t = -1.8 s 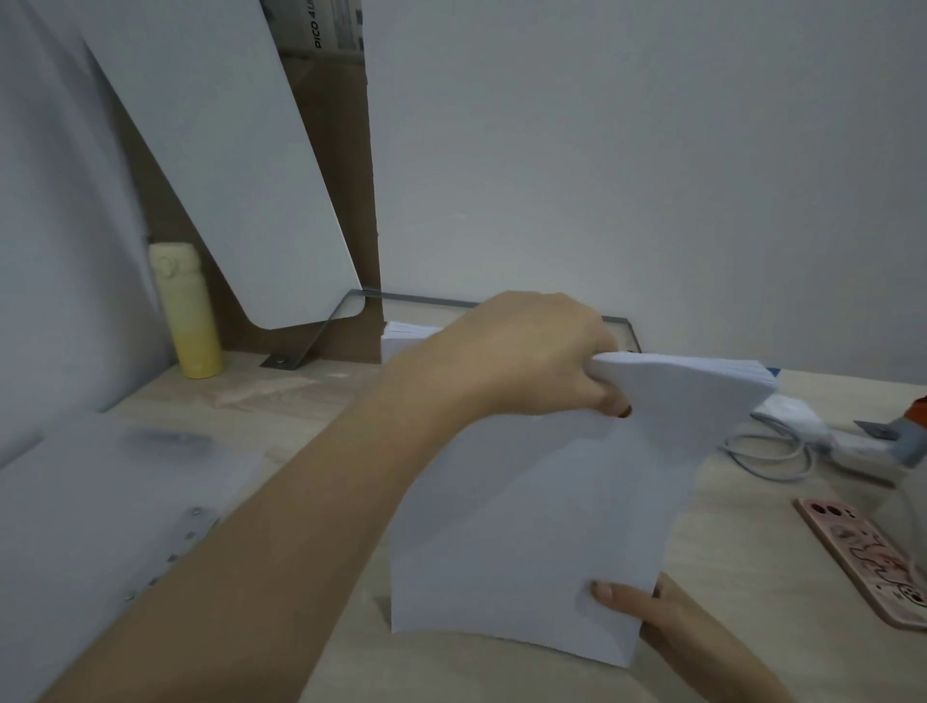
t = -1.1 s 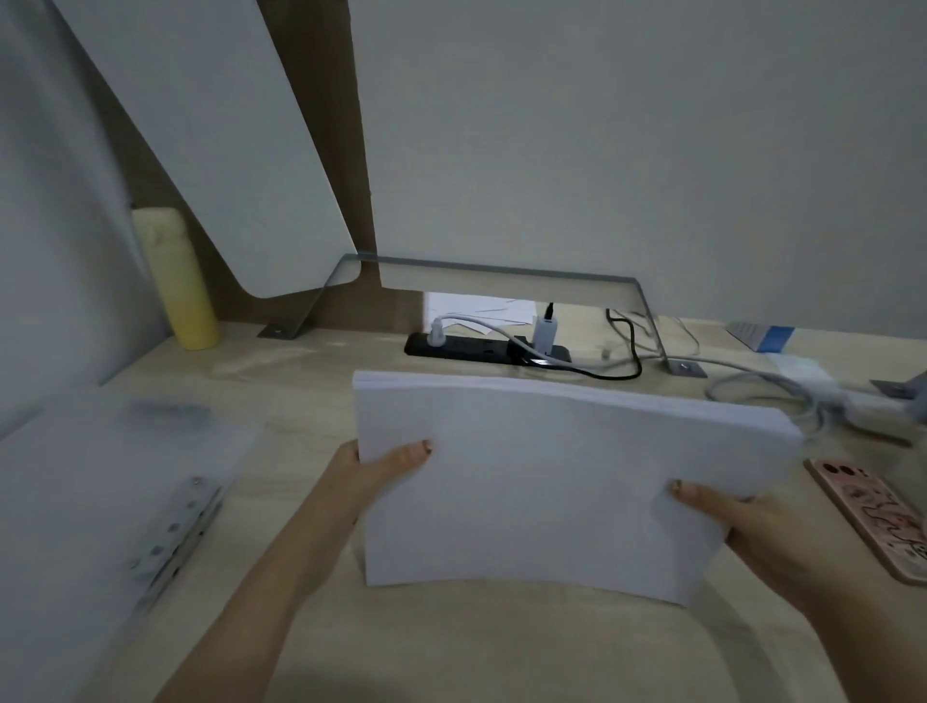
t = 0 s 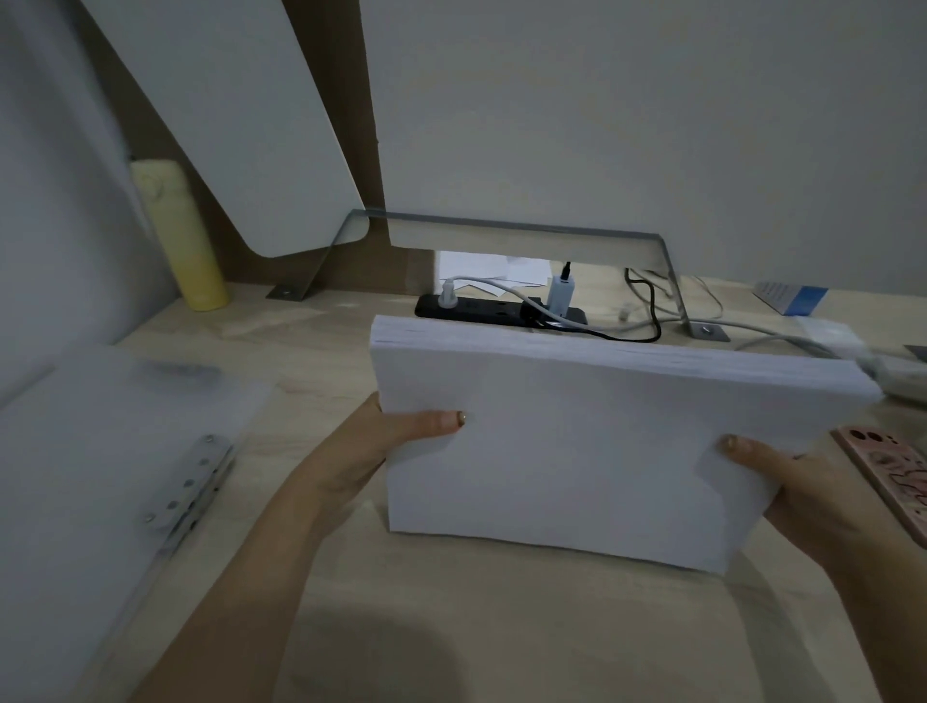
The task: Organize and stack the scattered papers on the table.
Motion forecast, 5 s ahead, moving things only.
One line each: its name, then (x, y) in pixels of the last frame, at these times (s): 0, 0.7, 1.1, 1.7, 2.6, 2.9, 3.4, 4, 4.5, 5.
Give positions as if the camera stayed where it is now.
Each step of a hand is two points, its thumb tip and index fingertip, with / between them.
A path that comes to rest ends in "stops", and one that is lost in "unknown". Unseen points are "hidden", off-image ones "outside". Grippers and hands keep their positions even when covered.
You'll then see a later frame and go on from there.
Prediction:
thick stack of white paper: (587, 442) (580, 452) (553, 422) (632, 348) (590, 406) (586, 404) (723, 521) (805, 574) (821, 577) (831, 581)
left hand: (462, 426)/(470, 387) (348, 367)/(430, 391) (443, 383)/(441, 377) (502, 330)/(508, 293) (474, 406)/(464, 370) (471, 405)/(471, 377) (609, 449)/(614, 456) (686, 520)/(686, 500) (698, 526)/(708, 518) (718, 578)/(715, 498)
right hand: (708, 440)/(699, 409) (675, 450)/(647, 449) (631, 503)/(625, 449) (748, 371)/(722, 343) (680, 470)/(654, 410) (669, 468)/(642, 419) (785, 486)/(766, 483) (870, 545)/(907, 545) (900, 555)/(921, 555) outside/(915, 574)

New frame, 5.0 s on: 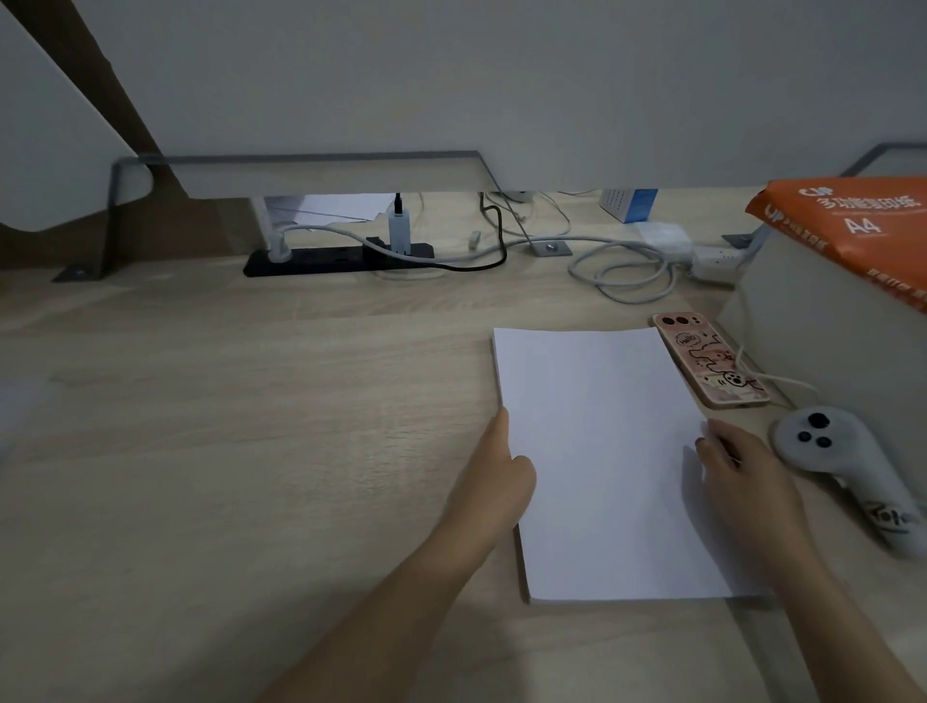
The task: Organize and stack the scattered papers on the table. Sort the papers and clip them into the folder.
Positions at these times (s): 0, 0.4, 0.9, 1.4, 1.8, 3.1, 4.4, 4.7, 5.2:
thick stack of white paper: (611, 452) (612, 453) (444, 364) stops
translucent folder with metal clips: outside outside outside outside outside outside (110, 518) (125, 518) (157, 501)
left hand: (523, 473)/(530, 401) (523, 473)/(533, 401) (331, 415)/(351, 374) outside outside outside/(131, 436) outside outside outside
right hand: (704, 441)/(698, 430) (697, 448)/(702, 429) (452, 414)/(446, 385) outside outside (119, 314)/(137, 251) (145, 487)/(180, 422) stops

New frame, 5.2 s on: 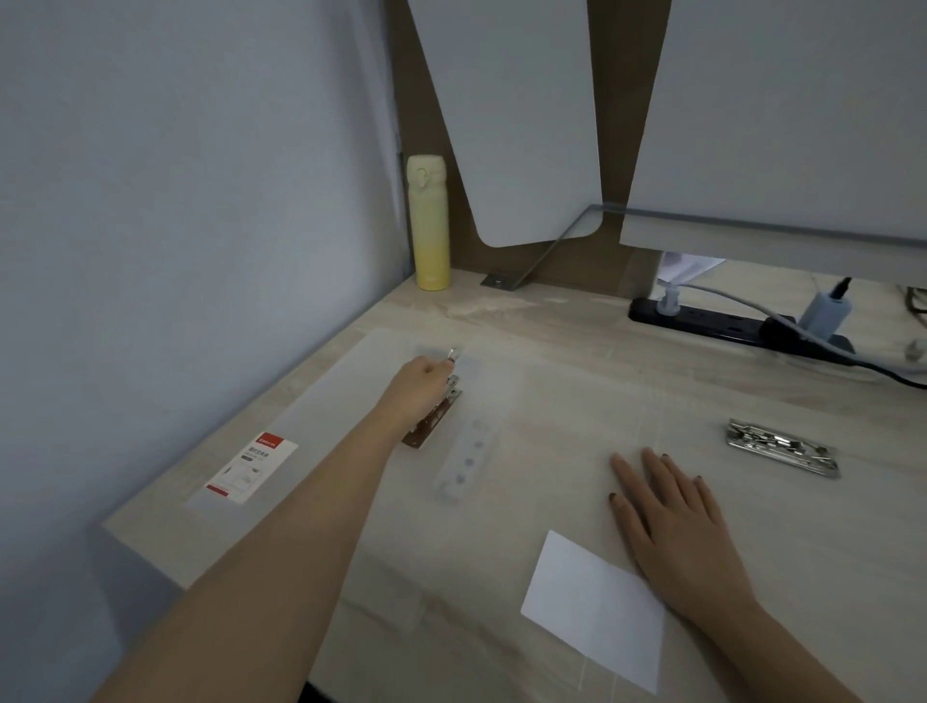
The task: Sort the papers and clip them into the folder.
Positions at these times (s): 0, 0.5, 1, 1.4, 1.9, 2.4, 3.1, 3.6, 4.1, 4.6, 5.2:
left hand: (452, 359)/(449, 378) (610, 403)/(604, 359) (716, 466)/(697, 421) (718, 463)/(700, 420) (716, 470)/(692, 418) (726, 459)/(718, 417) outside outside outside outside outside
right hand: (630, 501)/(617, 443) (671, 472)/(688, 435) (739, 444)/(731, 432) (750, 427)/(758, 402) outside outside outside outside outside outside outside

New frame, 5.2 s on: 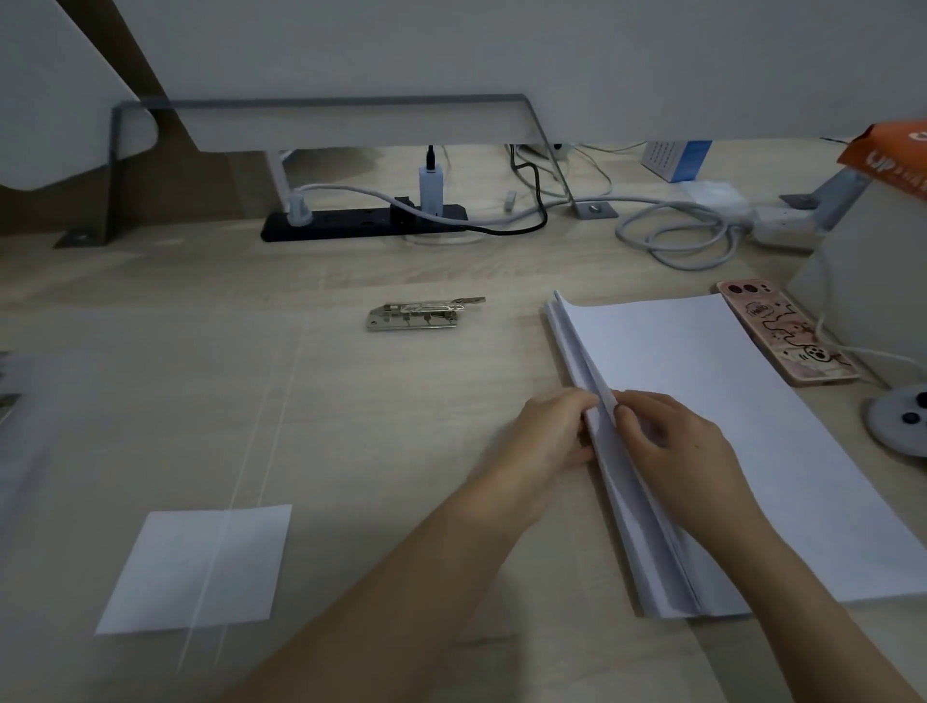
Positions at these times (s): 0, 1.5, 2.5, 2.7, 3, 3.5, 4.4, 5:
thin sheaf of white paper: hidden (713, 428) (433, 459) (414, 488) (429, 481) (432, 471) (430, 459) (430, 451)
left hand: (595, 395)/(614, 396) (613, 411)/(592, 374) (305, 435)/(317, 419) (285, 470)/(299, 455) (281, 442)/(273, 468) (288, 430)/(283, 461) (278, 418)/(275, 419) (277, 422)/(275, 388)
right hand: (623, 406)/(603, 394) (649, 399)/(622, 384) (545, 391)/(534, 404) (509, 426)/(505, 444) (521, 423)/(510, 436) (521, 420)/(511, 432) (517, 392)/(512, 395) (512, 392)/(524, 385)

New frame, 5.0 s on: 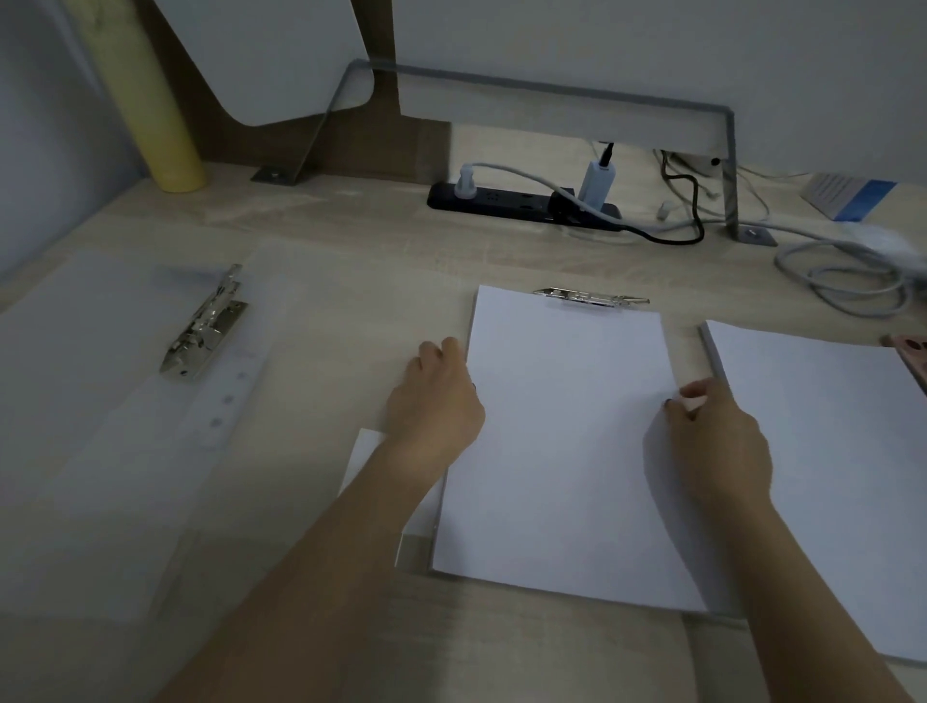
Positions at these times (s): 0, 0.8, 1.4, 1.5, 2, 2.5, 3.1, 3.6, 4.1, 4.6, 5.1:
thick stack of white paper: (840, 464) (840, 464) (840, 464) (840, 464) (840, 464) (840, 464) (883, 481) (917, 495) outside (914, 500) (893, 640)
thin sheaf of white paper: hidden hidden hidden hidden hidden hidden hidden hidden hidden (920, 477) (882, 462)
left hand: (459, 376)/(455, 345) (522, 404)/(503, 340) (516, 391)/(495, 375) (515, 393)/(493, 376) (526, 398)/(497, 344) (794, 427)/(752, 406) (799, 411)/(775, 405) (840, 418)/(828, 412) (841, 424)/(841, 410) (865, 424)/(803, 429) (780, 428)/(772, 403)
right hand: (681, 398)/(687, 394) (632, 294)/(644, 283) (556, 324)/(537, 284) (555, 323)/(538, 284) (606, 328)/(596, 275) (826, 449)/(803, 427) (829, 432)/(809, 418) (855, 425)/(807, 426) (860, 427)/(811, 438) (865, 427)/(807, 452) outside

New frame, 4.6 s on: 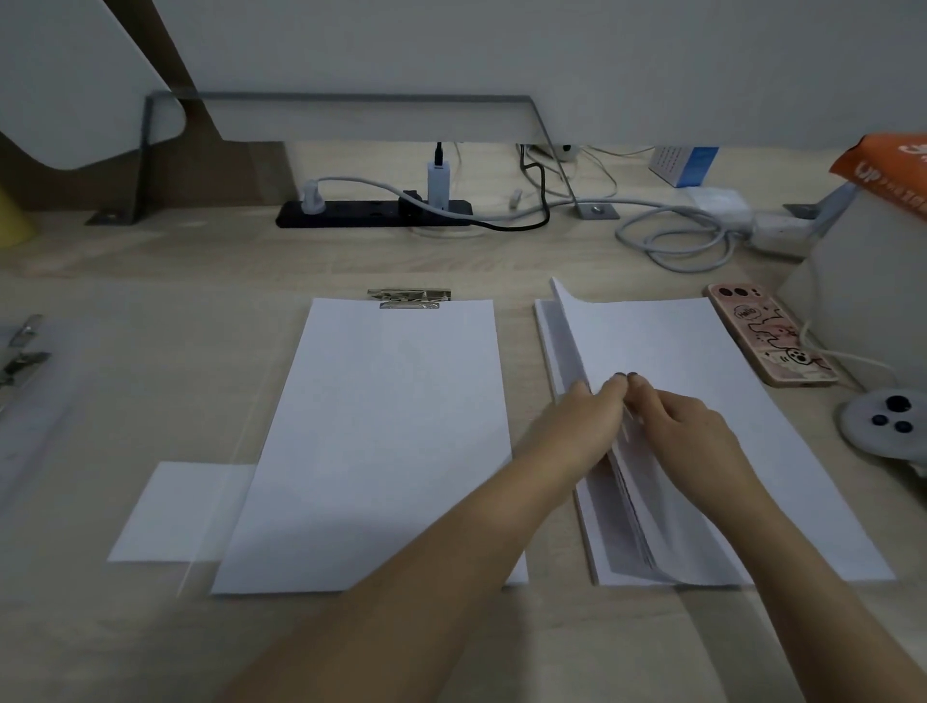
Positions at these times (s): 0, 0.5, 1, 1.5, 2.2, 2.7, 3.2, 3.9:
thick stack of white paper: (688, 435) (431, 337) stops
translucent folder with metal clips: (232, 423) (232, 423) (232, 423) (232, 423) (248, 431) (236, 435) (198, 439) (196, 437)
thin sheaf of white paper: (688, 413) (660, 405) (383, 353) (172, 424) (129, 423) (127, 427) (126, 428) (119, 431)
left hand: (631, 373)/(609, 386) (574, 389)/(575, 366) (249, 322)/(280, 333) outside outside/(30, 321) outside/(9, 306) outside outside
right hand: (636, 375)/(607, 407) (701, 377)/(708, 344) (479, 336)/(455, 315) (255, 403)/(232, 396) (191, 396)/(187, 394) (197, 404)/(183, 404) (193, 402)/(183, 402) (197, 405)/(181, 418)

